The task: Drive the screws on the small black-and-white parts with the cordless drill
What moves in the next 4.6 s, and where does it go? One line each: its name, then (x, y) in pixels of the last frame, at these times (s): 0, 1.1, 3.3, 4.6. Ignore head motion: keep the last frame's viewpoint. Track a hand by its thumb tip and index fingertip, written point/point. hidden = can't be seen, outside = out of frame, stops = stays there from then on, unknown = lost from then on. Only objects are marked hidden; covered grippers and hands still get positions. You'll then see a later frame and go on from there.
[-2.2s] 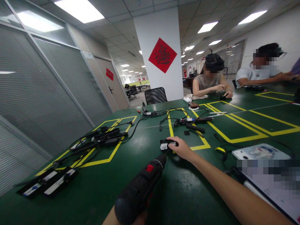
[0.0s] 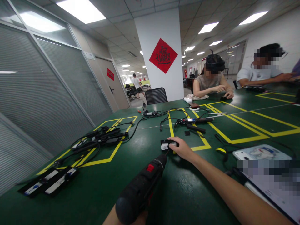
black and red cordless drill: (141, 187) (142, 188) (183, 220) (183, 220)
left hand: (147, 175)/(155, 166) (151, 174)/(159, 165) outside/(170, 203) (162, 148)/(163, 143)
right hand: (172, 146)/(168, 139) (172, 145)/(168, 139) (175, 139)/(172, 136) (166, 149)/(162, 141)

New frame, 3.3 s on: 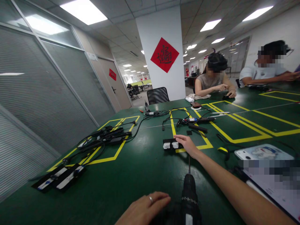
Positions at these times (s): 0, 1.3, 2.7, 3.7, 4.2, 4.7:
black plastic holder: (172, 143) (169, 145) (165, 145) (165, 146) (165, 147) (168, 153)
small white plastic part: (170, 146) (165, 144) (166, 149) (166, 150) (166, 150) (173, 148)
left hand: outside/(173, 199) (165, 147)/(166, 142) (166, 151)/(167, 146) (167, 152)/(167, 147) (167, 152)/(168, 147) (173, 155)/(172, 144)
right hand: (177, 138)/(174, 136) (169, 148)/(165, 140) (169, 152)/(170, 148) (171, 153)/(171, 149) (171, 154)/(170, 149) (176, 152)/(173, 147)

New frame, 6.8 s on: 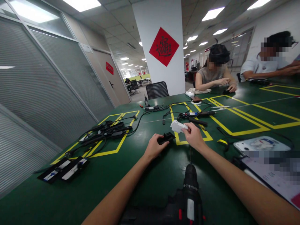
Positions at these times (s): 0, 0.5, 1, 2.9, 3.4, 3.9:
black plastic holder: (166, 138) (144, 156) (81, 206) stops
small white plastic part: (179, 127) (178, 130) (166, 146) hidden hidden (64, 199)
right hand: (185, 128)/(183, 126) (181, 132)/(180, 130) (171, 145)/(169, 142) (168, 155)/(168, 150) (169, 151)/(167, 149) (152, 165)/(145, 161)

